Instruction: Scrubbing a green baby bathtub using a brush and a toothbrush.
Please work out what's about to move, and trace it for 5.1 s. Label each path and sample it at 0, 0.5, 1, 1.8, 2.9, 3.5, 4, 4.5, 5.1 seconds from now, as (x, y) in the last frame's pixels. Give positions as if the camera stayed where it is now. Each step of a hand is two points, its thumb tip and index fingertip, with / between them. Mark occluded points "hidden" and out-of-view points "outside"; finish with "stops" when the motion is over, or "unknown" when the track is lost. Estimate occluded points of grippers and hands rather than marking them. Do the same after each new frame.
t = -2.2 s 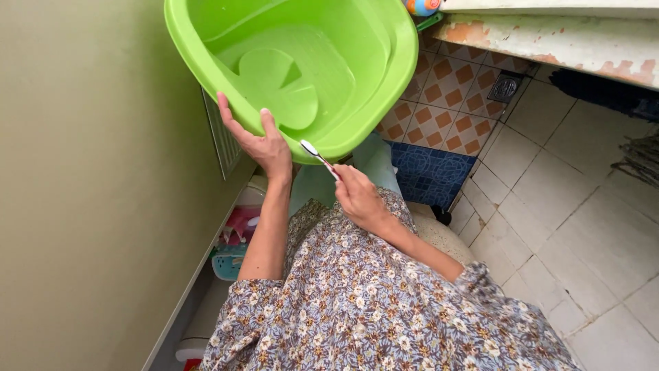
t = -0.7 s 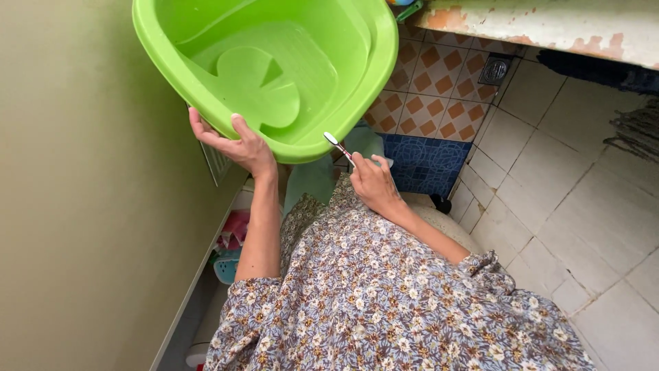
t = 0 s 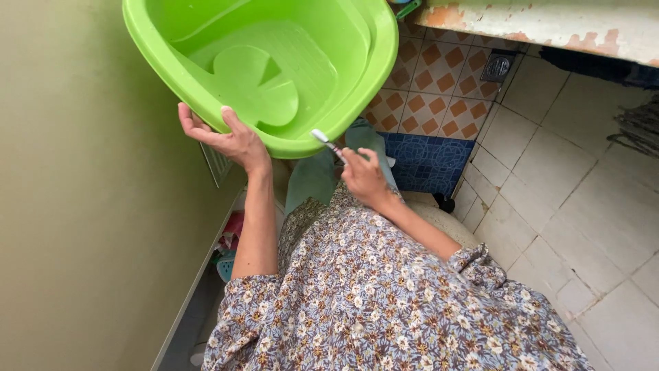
green baby bathtub: (264, 54) (266, 55) (265, 47) (262, 38) (259, 46) (259, 48) (258, 50) (260, 53) (263, 57)
red and white toothbrush: (340, 155) (346, 145) (367, 136) (346, 134) (328, 143) (321, 156) (303, 162) (308, 157) (315, 156)
left hand: (225, 112)/(180, 106) (242, 110)/(181, 109) (243, 107)/(178, 99) (230, 94)/(173, 88) (246, 135)/(192, 126) (244, 144)/(201, 137) (245, 145)/(202, 139) (248, 149)/(206, 144) (250, 153)/(210, 150)
right hand: (346, 164)/(342, 159) (349, 153)/(349, 144) (368, 143)/(368, 140) (348, 142)/(345, 138) (332, 146)/(333, 147) (323, 159)/(322, 157) (307, 165)/(302, 162) (311, 159)/(310, 162) (325, 158)/(312, 153)

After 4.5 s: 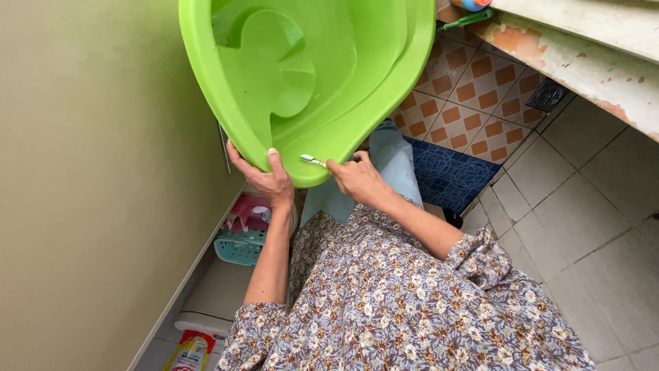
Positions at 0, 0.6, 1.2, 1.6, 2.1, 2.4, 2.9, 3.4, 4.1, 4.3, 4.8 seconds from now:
green baby bathtub: (305, 52) (307, 55) (309, 54) (309, 55) (310, 55) (312, 57) (313, 59) (312, 60) (310, 63) (311, 69) (314, 79)
red and white toothbrush: (332, 166) (339, 167) (346, 177) (317, 180) (317, 182) (304, 173) (308, 178) (303, 168) (311, 135) (310, 139) (300, 132)
left hand: (271, 153)/(228, 139) (273, 157)/(231, 146) (273, 158)/(233, 148) (272, 158)/(232, 148) (271, 161)/(234, 146) (271, 166)/(236, 146) (270, 164)/(237, 144) (272, 165)/(236, 148) (271, 158)/(231, 145) (269, 161)/(232, 149) (266, 168)/(230, 159)
right hand: (334, 170)/(332, 171) (349, 172)/(336, 163) (354, 182)/(341, 171) (325, 189)/(319, 181) (321, 190)/(318, 185) (309, 182)/(308, 175) (312, 187)/(312, 179) (303, 170)/(306, 170) (305, 144)/(303, 141) (306, 142)/(303, 148) (296, 135)/(295, 140)

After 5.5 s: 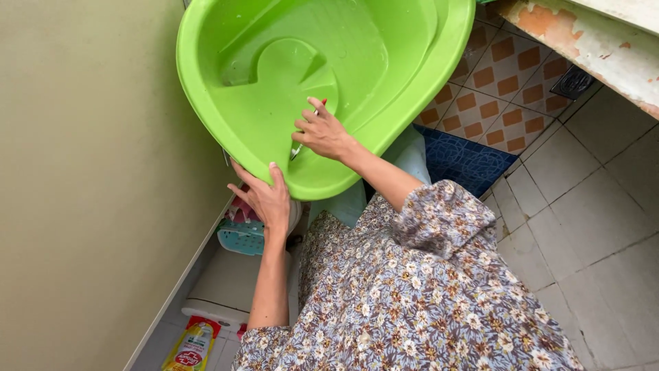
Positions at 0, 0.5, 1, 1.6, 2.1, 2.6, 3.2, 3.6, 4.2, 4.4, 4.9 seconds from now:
red and white toothbrush: (309, 129) (329, 171) (319, 171) (322, 161) (319, 158) (322, 146) (334, 136) (330, 128) (333, 131) (339, 128) (331, 132)
right hand: (304, 133)/(301, 136) (332, 176)/(337, 178) (328, 185)/(325, 176) (326, 164)/(313, 159) (317, 161)/(310, 160) (319, 146)/(309, 146) (325, 136)/(316, 132) (328, 128)/(317, 130) (332, 130)/(318, 127) (335, 130)/(324, 130) (326, 132)/(315, 129)

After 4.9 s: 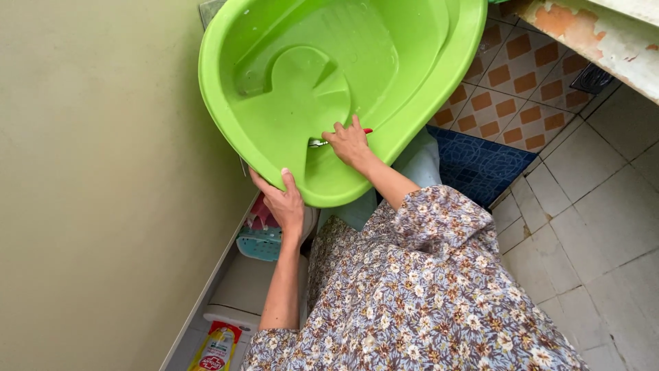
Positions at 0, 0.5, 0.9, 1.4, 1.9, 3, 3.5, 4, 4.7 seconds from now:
green baby bathtub: (340, 73) (339, 71) (345, 69) (344, 65) (329, 67) (328, 60) (333, 59) (338, 61) (339, 58)
red and white toothbrush: (341, 137) (349, 133) (344, 131) (338, 132) (343, 138) (275, 106) (273, 110) (268, 112) (286, 109)
left hand: (284, 171)/(249, 164) (284, 169)/(247, 160) (283, 164)/(246, 154) (280, 161)/(247, 152) (280, 160)/(257, 158) (281, 156)/(257, 157) (284, 155)/(262, 156) (287, 152)/(269, 152) (279, 144)/(268, 146)
right hand: (335, 137)/(325, 135) (342, 135)/(333, 133) (342, 131)/(327, 130) (335, 133)/(324, 130) (341, 141)/(330, 131) (282, 121)/(282, 118) (279, 120)/(276, 125) (283, 113)/(274, 108) (294, 120)/(294, 124)

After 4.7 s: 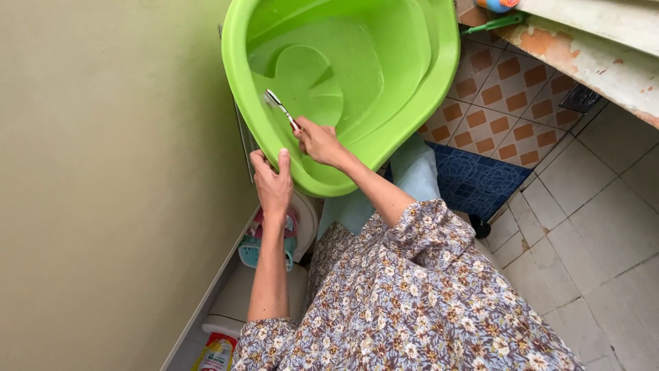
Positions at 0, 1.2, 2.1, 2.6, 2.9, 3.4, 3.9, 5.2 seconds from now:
red and white toothbrush: (290, 120) (297, 143) (297, 142) (300, 149) (297, 137) (311, 154) (304, 139) (295, 140)
left hand: (283, 150)/(272, 152) (267, 141)/(262, 147) (268, 145)/(263, 148) (267, 142)/(260, 147) (266, 142)/(259, 147) (268, 140)/(260, 146) (269, 144)/(259, 149) (280, 150)/(265, 152)
right hand: (297, 130)/(297, 134) (305, 146)/(298, 147) (309, 142)/(299, 146) (306, 151)/(307, 157) (305, 143)/(303, 150) (319, 156)/(313, 160) (314, 145)/(311, 150) (295, 146)/(297, 151)

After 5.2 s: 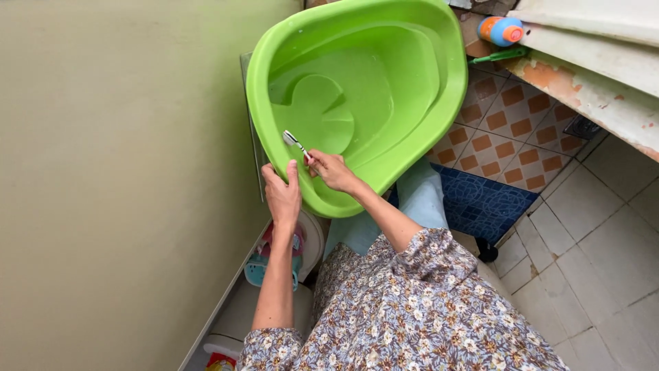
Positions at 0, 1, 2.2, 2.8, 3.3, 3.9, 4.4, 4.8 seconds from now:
red and white toothbrush: (306, 155) (294, 133) (299, 141) (293, 133) (310, 158) (312, 151) (304, 138) (308, 140)
right hand: (306, 160)/(308, 165) (299, 142)/(298, 148) (306, 148)/(303, 150) (301, 142)/(298, 143) (319, 164)/(315, 167) (318, 159)/(317, 159) (307, 145)/(307, 148) (312, 147)/(312, 149)

